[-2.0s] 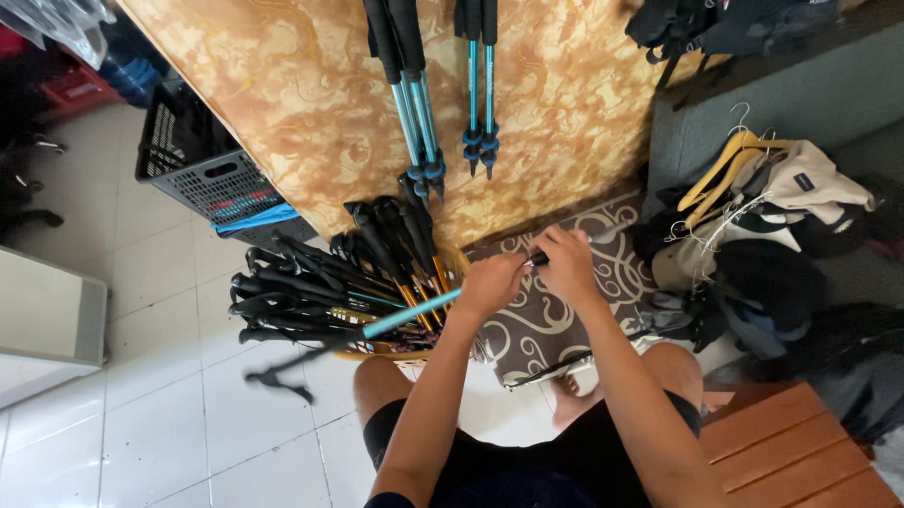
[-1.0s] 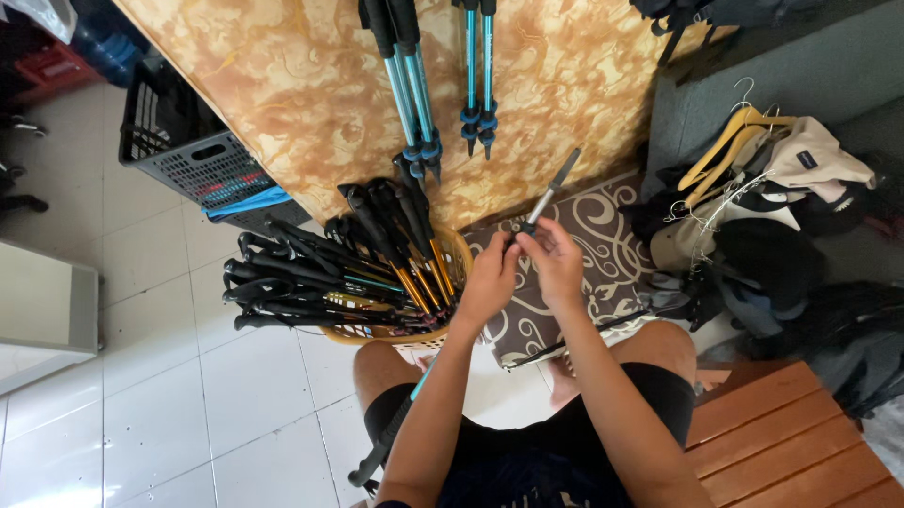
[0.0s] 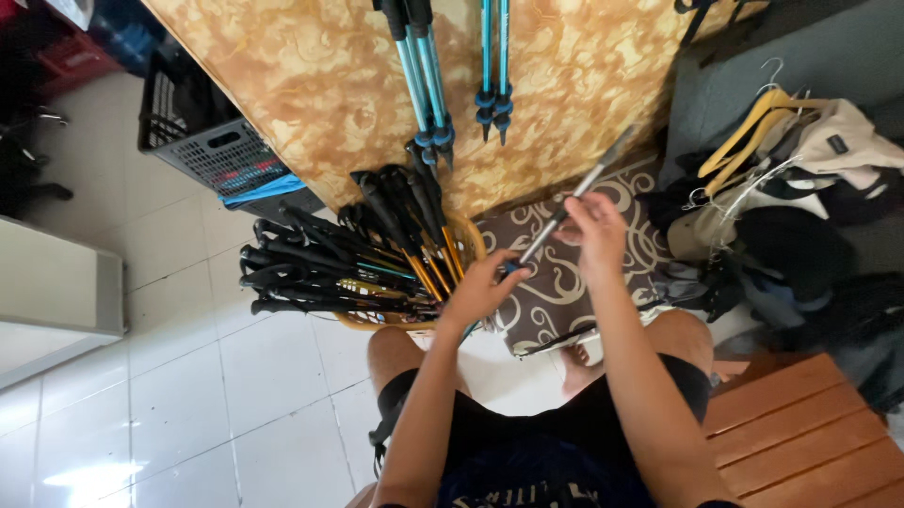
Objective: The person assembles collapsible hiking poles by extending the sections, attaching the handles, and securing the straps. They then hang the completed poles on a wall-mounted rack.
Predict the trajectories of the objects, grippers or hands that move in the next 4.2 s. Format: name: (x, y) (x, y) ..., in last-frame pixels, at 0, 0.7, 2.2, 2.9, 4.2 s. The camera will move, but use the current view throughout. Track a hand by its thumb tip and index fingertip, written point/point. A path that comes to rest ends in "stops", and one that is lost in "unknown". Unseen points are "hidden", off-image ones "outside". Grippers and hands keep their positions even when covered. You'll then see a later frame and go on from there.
teal hiking pole with black grip and strap: (487, 294) (501, 275) (478, 305) (479, 306) (472, 309)
left hand: (530, 271)/(523, 259) (509, 248)/(511, 245) (546, 246)/(542, 247) (541, 251)/(537, 256) (532, 256)/(517, 237)
right hand: (568, 199)/(574, 198) (512, 253)/(524, 230) (603, 167)/(615, 172) (594, 172)/(609, 181) (551, 210)/(554, 208)

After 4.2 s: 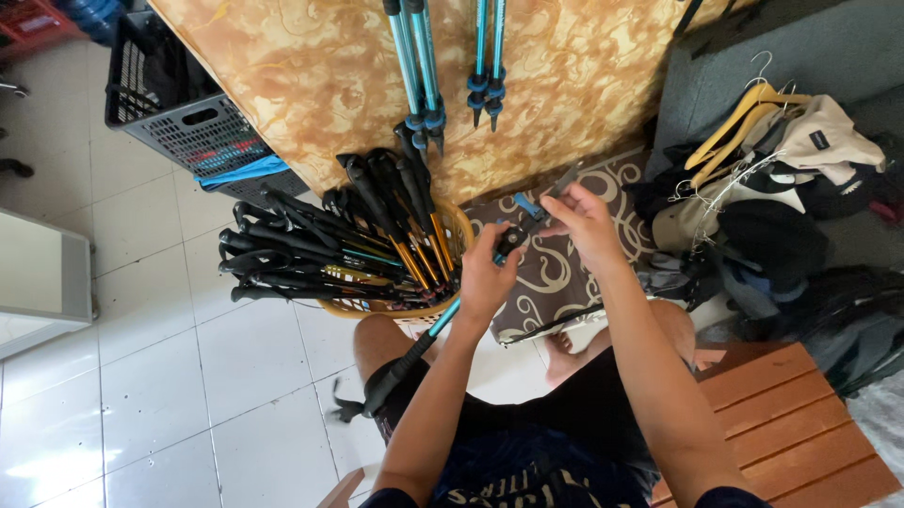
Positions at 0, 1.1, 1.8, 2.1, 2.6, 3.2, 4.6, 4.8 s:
teal hiking pole with black grip and strap: (460, 299) (465, 306) (457, 308) stops
left hand: (522, 246)/(508, 227) (535, 266)/(518, 223) (522, 240)/(517, 225) (524, 242)/(519, 228) (521, 242)/(515, 229) (518, 240)/(515, 228) (517, 260)/(523, 230) (520, 261)/(526, 231)
right hand: (543, 200)/(545, 197) (550, 213)/(548, 207) (541, 236)/(548, 224) (538, 238)/(544, 229) (537, 239)/(539, 237) (535, 240)/(536, 236) (542, 237)/(545, 236) (543, 239)/(546, 238)

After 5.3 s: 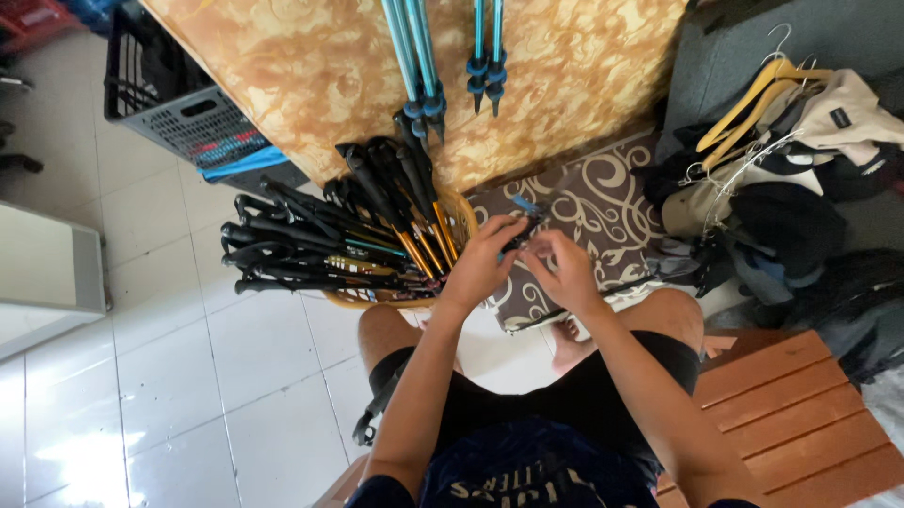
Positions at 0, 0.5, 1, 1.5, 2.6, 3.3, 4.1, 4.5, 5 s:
left hand: (518, 252)/(528, 222) (515, 247)/(523, 215) (513, 249)/(505, 198) (513, 247)/(520, 218) (513, 244)/(519, 215) (510, 245)/(516, 217) (513, 252)/(506, 203) (526, 260)/(527, 219) (526, 245)/(522, 233)
right hand: (520, 252)/(529, 243) (525, 247)/(529, 245) (521, 244)/(527, 232) (522, 247)/(537, 226) (521, 247)/(528, 242) (521, 245)/(523, 250) (539, 230)/(547, 217) (525, 221)/(541, 190) (521, 210)/(539, 205)

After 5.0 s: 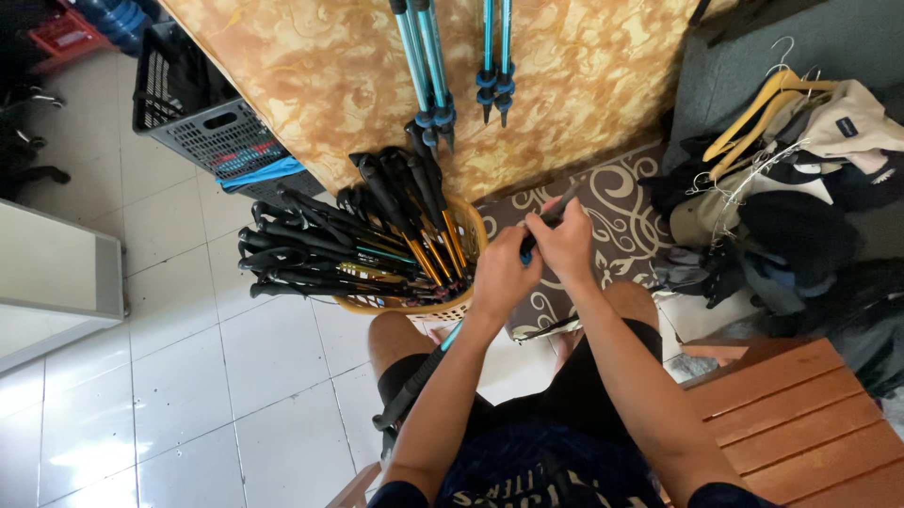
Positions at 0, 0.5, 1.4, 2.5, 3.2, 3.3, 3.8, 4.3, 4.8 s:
teal hiking pole with black grip and strap: (472, 310) (469, 315) (484, 321) (444, 196) (480, 160) (479, 168) (506, 208) (518, 235) (509, 248)
left hand: (535, 250)/(531, 239) (523, 263)/(518, 248) (527, 274)/(520, 269) (507, 261)/(503, 253) (508, 217)/(494, 189) (499, 204)/(493, 177) (496, 182)/(489, 153) (526, 221)/(528, 198) (531, 230)/(526, 207)
right hand: (531, 217)/(548, 212) (515, 230)/(541, 206) (513, 249)/(538, 237) (509, 258)/(504, 246) (500, 265)/(507, 238) (491, 277)/(508, 246) (493, 277)/(515, 247) (579, 145)/(578, 147) (508, 194)/(510, 186)

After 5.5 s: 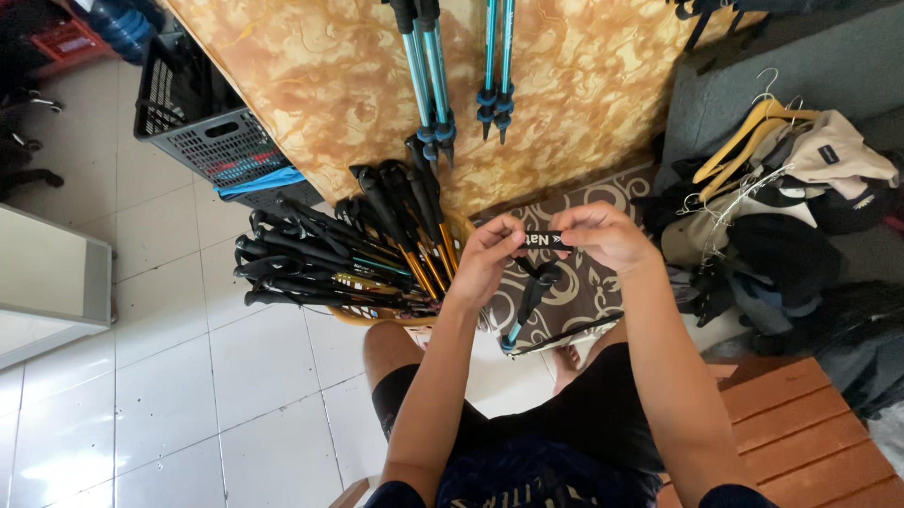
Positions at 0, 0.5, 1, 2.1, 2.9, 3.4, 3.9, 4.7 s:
teal hiking pole with black grip and strap: (524, 306) (541, 291) (539, 281) (505, 262) (493, 259) (491, 260) (499, 269) (528, 296)
left hand: (521, 231)/(522, 234) (555, 280)/(560, 253) (553, 248)/(553, 219) (520, 218)/(512, 180) (490, 205)/(494, 189) (492, 209)/(493, 194) (512, 234)/(519, 235) (556, 253)/(550, 233)
right hand: (559, 240)/(561, 242) (560, 224)/(557, 213) (569, 263)/(610, 264) (528, 246)/(532, 233) (564, 266)/(569, 263) (565, 266)/(573, 248) (559, 249)/(565, 219) (526, 210)/(538, 188)

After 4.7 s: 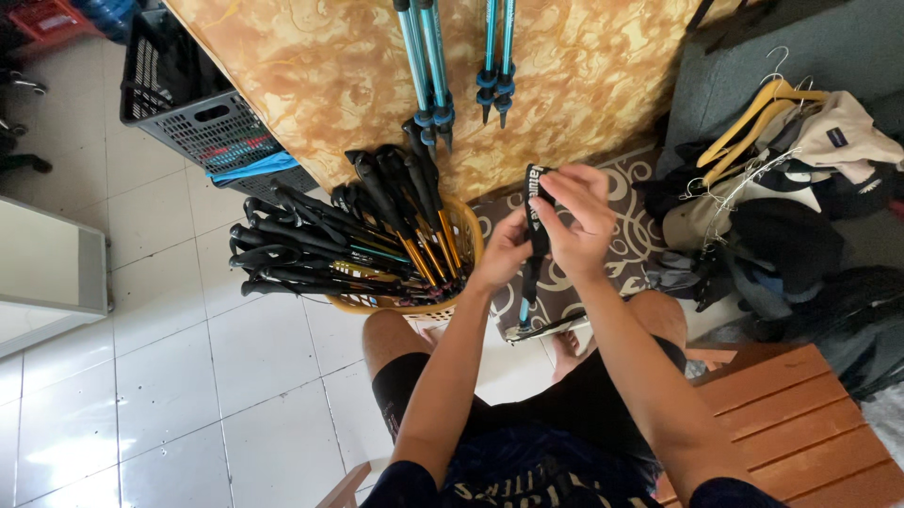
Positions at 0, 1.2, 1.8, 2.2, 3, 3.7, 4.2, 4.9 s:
teal hiking pole with black grip and strap: (530, 286) (532, 274) (532, 266) (531, 207) (513, 105) outside outside outside
left hand: (559, 241)/(552, 220) (538, 214)/(528, 197) (542, 180)/(541, 172) (550, 130)/(539, 116) outside outside outside outside
right hand: (528, 197)/(541, 175) (535, 216)/(540, 180) (521, 142)/(527, 108) (541, 37)/outside outside outside outside outside

